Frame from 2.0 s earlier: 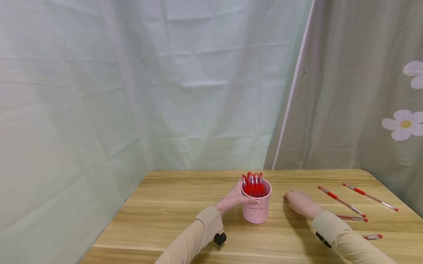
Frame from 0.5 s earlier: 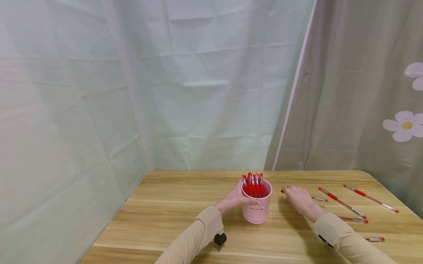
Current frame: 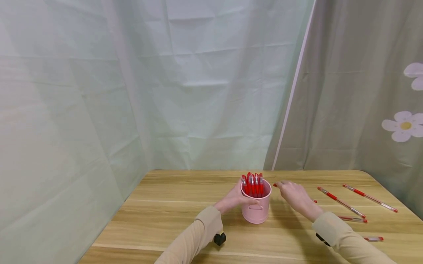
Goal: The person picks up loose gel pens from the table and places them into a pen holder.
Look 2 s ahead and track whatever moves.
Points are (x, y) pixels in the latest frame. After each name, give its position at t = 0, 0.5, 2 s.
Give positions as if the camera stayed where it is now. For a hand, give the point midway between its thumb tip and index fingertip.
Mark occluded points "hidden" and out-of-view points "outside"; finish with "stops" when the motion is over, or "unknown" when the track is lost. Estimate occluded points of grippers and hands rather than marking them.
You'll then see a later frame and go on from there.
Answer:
red gel pen: (295, 193) (290, 187) (281, 168)
right hand: (273, 189) (269, 182) (272, 158)

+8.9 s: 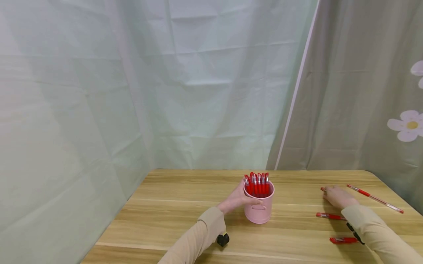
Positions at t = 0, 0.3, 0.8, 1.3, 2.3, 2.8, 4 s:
red gel pen: (336, 198) (330, 195) (321, 191) (344, 199) (327, 187) (315, 182) (294, 171)

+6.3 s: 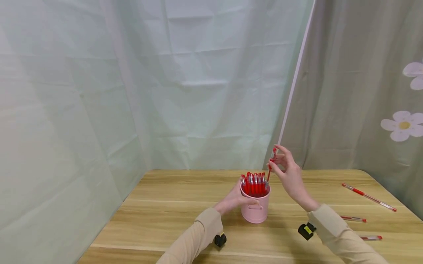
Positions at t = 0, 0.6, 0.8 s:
red gel pen: (270, 168) (267, 178) (266, 180)
right hand: (265, 156) (260, 165) (259, 167)

